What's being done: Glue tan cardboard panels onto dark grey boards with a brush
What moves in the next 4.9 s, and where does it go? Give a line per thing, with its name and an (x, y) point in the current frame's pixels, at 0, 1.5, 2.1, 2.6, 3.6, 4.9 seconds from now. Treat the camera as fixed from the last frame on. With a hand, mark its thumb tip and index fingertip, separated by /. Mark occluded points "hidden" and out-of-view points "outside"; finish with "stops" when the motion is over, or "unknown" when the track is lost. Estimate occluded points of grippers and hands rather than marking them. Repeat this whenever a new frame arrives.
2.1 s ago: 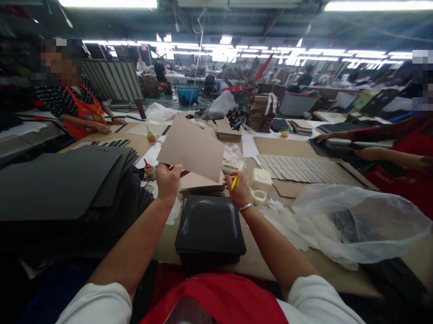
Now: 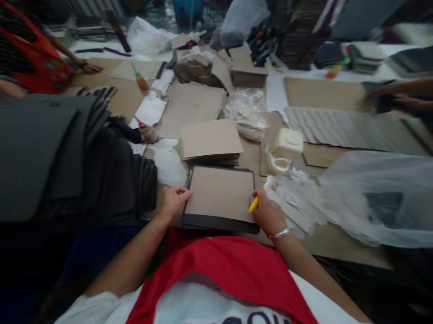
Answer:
yellow-handled glue brush: (258, 198) (293, 186) (280, 205) (283, 212) (305, 216) (254, 173)
white fabric strip: hidden hidden (277, 205) (274, 205) (288, 230) (219, 175)
left hand: (190, 192)/(187, 196) (208, 210)/(208, 196) (208, 227)/(201, 209) (215, 225)/(210, 206) (281, 207)/(278, 208) (195, 169)/(191, 173)
right hand: (250, 200)/(252, 197) (291, 179)/(285, 180) (275, 210)/(271, 205) (277, 212)/(276, 206) (287, 218)/(287, 211) (246, 178)/(251, 169)

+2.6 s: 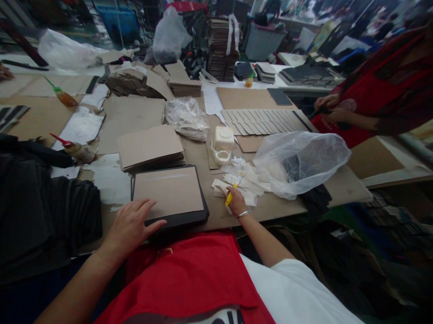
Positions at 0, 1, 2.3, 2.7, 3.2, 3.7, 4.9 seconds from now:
yellow-handled glue brush: (231, 193) (233, 187) (194, 165) (187, 174) (160, 173) (173, 188) (153, 165)
white fabric strip: (224, 189) (224, 202) (165, 174) (162, 174) (127, 181) (127, 181) hidden
dark grey board: outside outside outside outside outside (102, 219) (164, 198)
left hand: (163, 219)/(156, 203) (213, 184)/(213, 186) (138, 173)/(135, 179) (160, 192)/(152, 178) outside (146, 251)/(155, 240) (174, 226)/(173, 211)
right hand: (227, 194)/(226, 189) (221, 192)/(222, 187) (189, 170)/(192, 161) (183, 182)/(181, 178) (148, 190)/(148, 176) (153, 196)/(162, 188) (147, 164)/(152, 168)

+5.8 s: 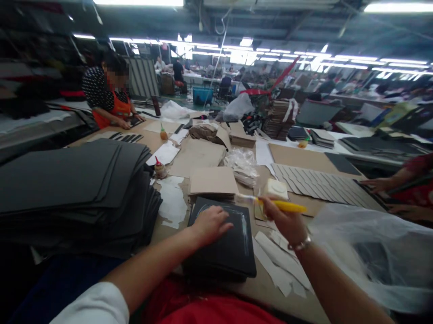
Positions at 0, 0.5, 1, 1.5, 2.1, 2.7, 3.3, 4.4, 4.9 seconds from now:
yellow-handled glue brush: (271, 203) (211, 160) (241, 187) (272, 195) (270, 230) (260, 230) (257, 230) (255, 226) (245, 203)
tan cardboard panel: (213, 180) (213, 180) (215, 179) (223, 155) (224, 216) (219, 223) (218, 223) (218, 223) (221, 226)
left hand: (231, 227)/(226, 219) (229, 193)/(222, 189) (225, 195)/(219, 186) (215, 159)/(215, 156) (198, 220)/(199, 217) (194, 215)/(191, 222) (196, 217)/(190, 223) (191, 218)/(188, 221) (200, 225)/(208, 221)
right hand: (258, 200)/(254, 201) (208, 159)/(208, 163) (237, 188)/(236, 186) (266, 187)/(267, 186) (259, 225)/(265, 224) (249, 231)/(252, 230) (249, 230)/(250, 229) (244, 231)/(246, 228) (242, 197)/(238, 198)

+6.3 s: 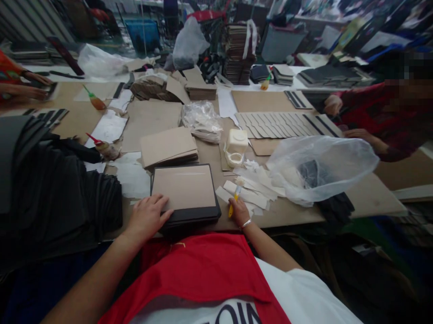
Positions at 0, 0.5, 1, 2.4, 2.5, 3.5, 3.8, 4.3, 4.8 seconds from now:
yellow-handled glue brush: (234, 202) (245, 204) (221, 181) (213, 152) (204, 159) (249, 186) (262, 183) (207, 166) (224, 178)
white fabric strip: (229, 200) (231, 200) (189, 184) (179, 168) (180, 168) (179, 172) (179, 172) (176, 172) (189, 185)
left hand: (170, 209)/(167, 200) (176, 206)/(175, 193) (187, 181)/(183, 183) (167, 174)/(166, 163) (176, 181)/(176, 169) (200, 183)/(197, 170) (215, 186)/(208, 169) (163, 186)/(156, 174) (151, 192)/(150, 189)
right hand: (232, 205)/(228, 202) (238, 204)/(238, 199) (209, 190)/(214, 182) (201, 162)/(202, 156) (198, 170)/(197, 165) (239, 189)/(239, 187) (247, 187)/(252, 181) (202, 176)/(201, 171) (221, 184)/(216, 182)

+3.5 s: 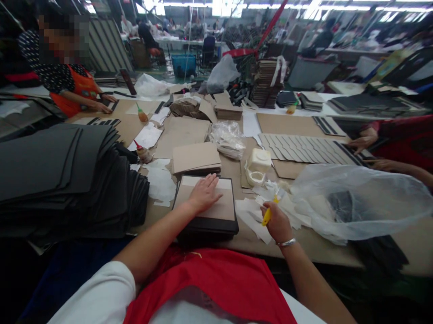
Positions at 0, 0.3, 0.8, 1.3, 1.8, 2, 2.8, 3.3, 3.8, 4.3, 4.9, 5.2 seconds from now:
yellow-handled glue brush: (272, 208) (286, 208) (231, 181) (247, 196) (269, 206) (281, 209) (245, 180) (216, 173) (231, 189) (233, 184) (233, 175) (232, 174)
white fabric strip: (206, 183) (206, 183) (203, 182) (214, 196) (252, 210) (257, 220) (218, 211) (214, 213) (218, 212) (206, 190) (205, 182) (205, 182)
left hand: (223, 196)/(220, 183) (236, 201)/(230, 184) (189, 193)/(184, 181) (180, 196)/(178, 194) (223, 203)/(219, 179) (236, 195)/(238, 195) (194, 205)/(193, 208) (193, 207)/(199, 206) (201, 202)/(204, 204) (191, 187)/(189, 189) (188, 178)/(183, 183) (188, 178)/(183, 182)
right hand: (261, 209)/(261, 207) (269, 209)/(274, 203) (225, 190)/(224, 185) (242, 201)/(238, 198) (257, 211)/(259, 205) (267, 221)/(271, 211) (241, 176)/(236, 179) (211, 170)/(212, 174) (219, 196)/(223, 187) (224, 185)/(226, 185) (224, 179)/(225, 176) (224, 180)/(225, 175)

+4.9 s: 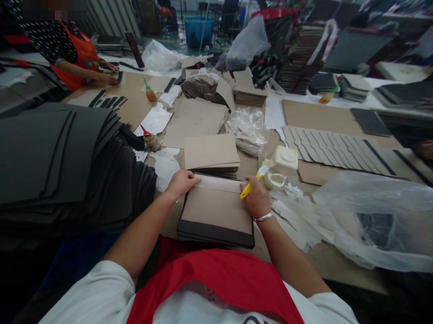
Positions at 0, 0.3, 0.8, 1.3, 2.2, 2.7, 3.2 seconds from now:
yellow-handled glue brush: (254, 181) (254, 179) (255, 179) (245, 192) (260, 205) (278, 219) (294, 223)
dark grey board: (27, 155) (27, 155) (27, 155) (27, 155) (27, 155) (6, 163) hidden
left hand: (200, 179)/(194, 184) (200, 179)/(194, 183) (198, 179)/(190, 178) (213, 200)/(208, 181) (98, 251)/(104, 236) outside/(4, 193) unknown
right hand: (243, 185)/(245, 180) (243, 185)/(244, 180) (245, 185)/(249, 178) (240, 203)/(233, 196) unknown

